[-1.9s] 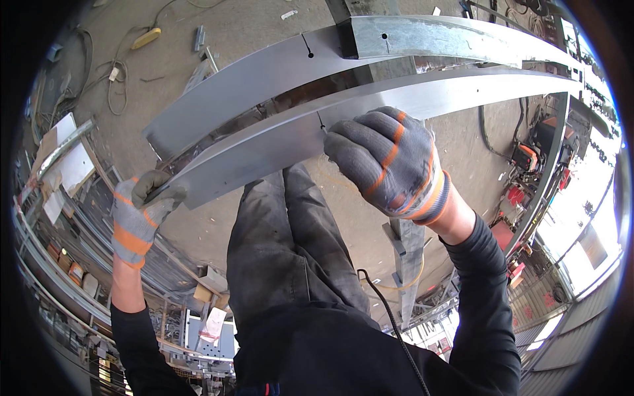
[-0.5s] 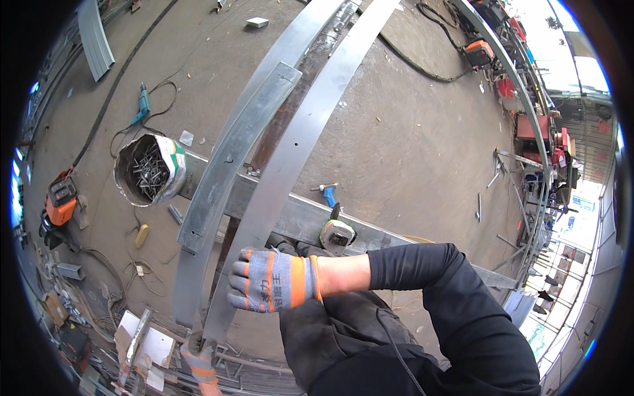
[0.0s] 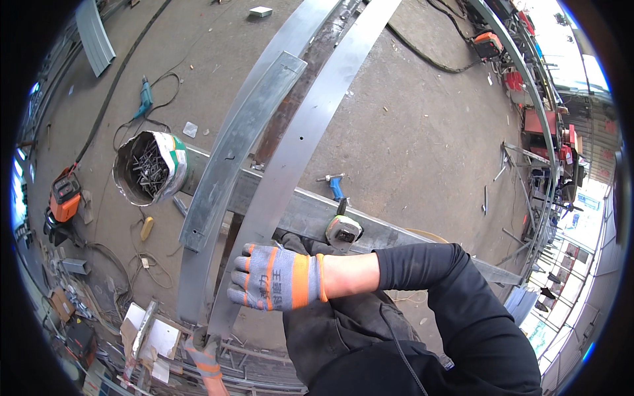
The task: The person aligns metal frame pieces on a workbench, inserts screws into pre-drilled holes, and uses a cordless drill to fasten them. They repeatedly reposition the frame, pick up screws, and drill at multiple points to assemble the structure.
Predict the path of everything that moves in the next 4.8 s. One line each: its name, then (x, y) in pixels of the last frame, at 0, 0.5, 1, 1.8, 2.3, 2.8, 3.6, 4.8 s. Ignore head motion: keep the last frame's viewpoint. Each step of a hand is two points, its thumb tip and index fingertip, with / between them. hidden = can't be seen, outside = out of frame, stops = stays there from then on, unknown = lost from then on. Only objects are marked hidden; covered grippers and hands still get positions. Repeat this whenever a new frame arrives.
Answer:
long silver metal channel: (285, 170) (291, 170) (296, 168) (302, 171) (293, 187) (287, 194) (279, 196) (260, 250)
right hand: (252, 293)/(248, 286) (308, 143)/(303, 130) (313, 137)/(307, 132) (287, 137)/(268, 117) (151, 166)/(152, 156) unknown

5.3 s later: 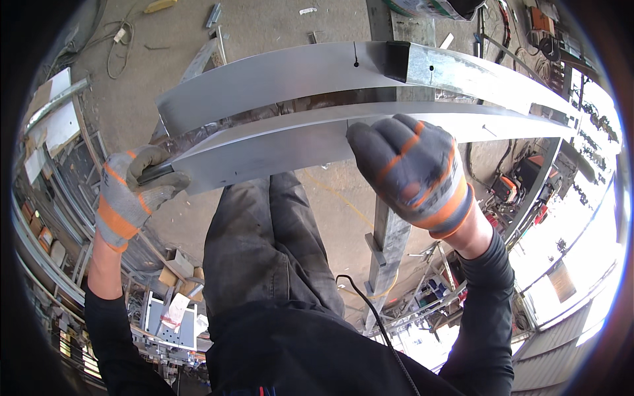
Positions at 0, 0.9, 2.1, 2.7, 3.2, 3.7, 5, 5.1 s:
long silver metal channel: (342, 136) (406, 119) (365, 127) (338, 120) (341, 125) (342, 128) (408, 116) (409, 122)
silver blind rivet: hidden (349, 138) (385, 135) (350, 139) (350, 139) hidden hidden hidden
left hand: (176, 183)/(168, 165) (175, 177)/(167, 167) (168, 178)/(164, 168) (162, 174)/(160, 164) (171, 175)/(163, 169) (175, 176)/(169, 170) (174, 181)/(166, 170) (174, 181)/(166, 171)
right hand: (373, 158)/(359, 138) (371, 167)/(359, 145) (386, 147)/(386, 129) (360, 153)/(365, 136) (367, 154)/(361, 135) (368, 153)/(355, 134) (356, 160)/(355, 147) (360, 164)/(357, 149)

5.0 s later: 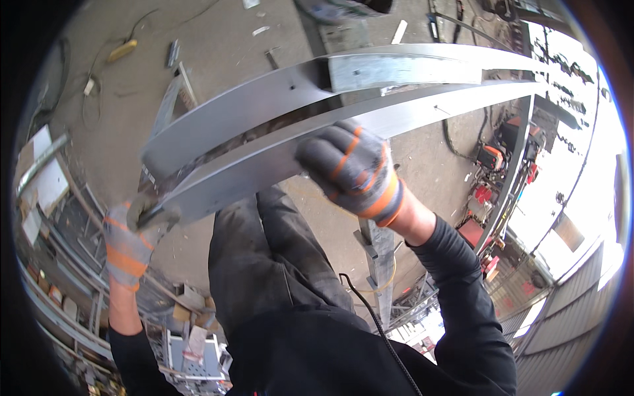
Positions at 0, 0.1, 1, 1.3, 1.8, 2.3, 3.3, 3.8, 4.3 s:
long silver metal channel: (362, 116) (365, 121) (363, 117) (366, 118) (370, 115) (368, 119) (363, 110) (356, 109) (342, 104)
left hand: (168, 219)/(159, 211) (168, 219)/(159, 211) (163, 220)/(159, 211) (164, 218)/(159, 212) (164, 216)/(160, 216) (164, 217)/(160, 208) (157, 213)/(155, 206) (154, 214)/(152, 207) (147, 216)/(144, 208)
right hand: (316, 169)/(309, 159) (320, 172)/(312, 160) (315, 164)/(310, 156) (316, 165)/(313, 154) (315, 166)/(317, 159) (313, 163)/(317, 156) (391, 139)/(395, 121) (447, 116)/(450, 108) (445, 117)/(449, 110)

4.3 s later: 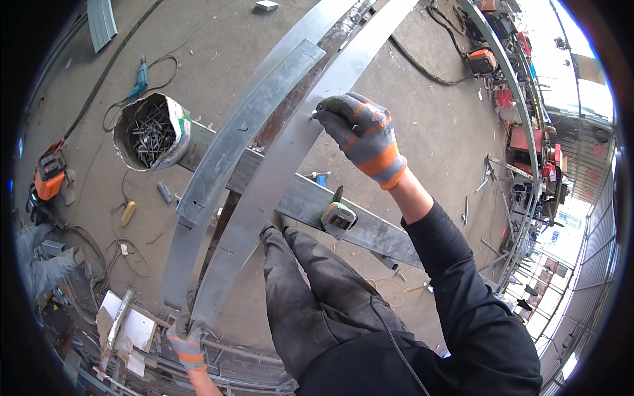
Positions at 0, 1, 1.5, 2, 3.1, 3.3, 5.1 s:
long silver metal channel: (284, 156) (287, 156) (289, 161) (285, 179) (273, 168) (254, 160) (278, 111)
blue pneumatic rivet gun: (320, 179) (320, 179) (320, 179) (320, 179) (320, 179) (320, 179) outside
yellow air hose: (396, 287) (396, 287) (396, 287) (396, 287) (396, 287) (396, 287) outside
left hand: (198, 324)/(194, 320) (198, 323)/(194, 318) (200, 323)/(195, 316) (205, 321)/(200, 318) (200, 318)/(195, 314) (193, 316)/(191, 319) (179, 278)/(179, 287)
right hand: (324, 121)/(321, 110) (326, 119)/(322, 108) (326, 117)/(323, 107) (323, 119)/(317, 99) (425, 185)/(428, 169) (408, 213)/(411, 204) unknown

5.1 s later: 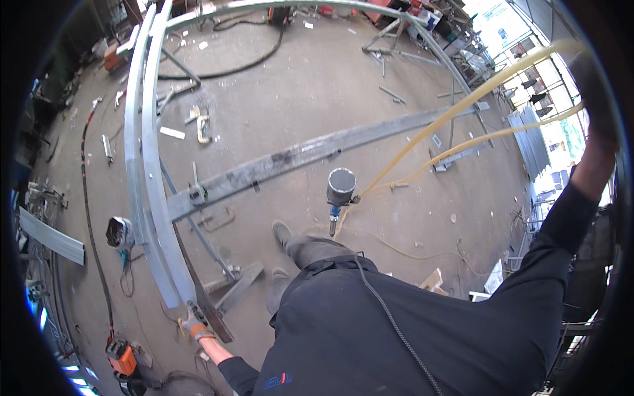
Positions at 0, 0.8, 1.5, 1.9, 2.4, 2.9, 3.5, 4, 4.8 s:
long silver metal channel: (154, 188) (137, 258) (155, 240) (164, 224) (156, 215) (145, 196) (140, 198) (141, 202) (154, 216)
blue pneumatic rivet gun: (339, 198) (330, 247) (320, 257) (329, 244) (168, 157) (140, 146) (135, 163) (135, 168) (126, 186)
yellow air hose: (466, 104) (333, 221) stops
left hand: (186, 300)/(192, 308) (167, 325)/(174, 323) (180, 315)/(188, 319) (194, 300)/(198, 306) (204, 310)/(206, 312) (211, 319)/(209, 317) (210, 318)/(208, 315) (208, 316)/(207, 314) (206, 308)/(203, 307)

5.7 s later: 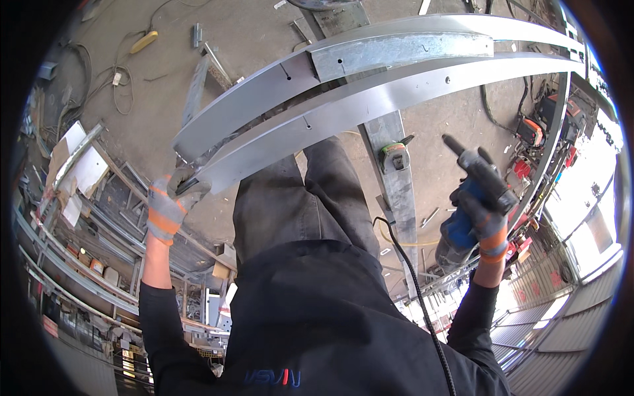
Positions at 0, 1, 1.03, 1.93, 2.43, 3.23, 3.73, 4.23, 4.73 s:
long silver metal channel: (376, 99) (376, 88) (376, 86) (377, 92) (377, 92) (377, 92) (357, 97) (375, 91) (378, 89)
blue pneumatic rivet gun: (474, 198) (456, 218) (453, 212) (409, 187) (418, 188) (401, 213) stops
silver blind rivet: hidden hidden hidden hidden hidden hidden (333, 127) (309, 130) (307, 129)
left hand: (202, 188)/(197, 176) (194, 182)/(181, 169) (194, 181)/(180, 168) (205, 180)/(192, 166) (209, 182)/(195, 168) (202, 192)/(193, 184) stops
right hand: (463, 198)/(471, 162) (452, 190)/(446, 176) (452, 182)/(445, 169) (419, 156)/(418, 152) (417, 182)/(414, 179) outside (363, 120)/(356, 103) (332, 143)/(317, 131) (334, 144)/(311, 132)

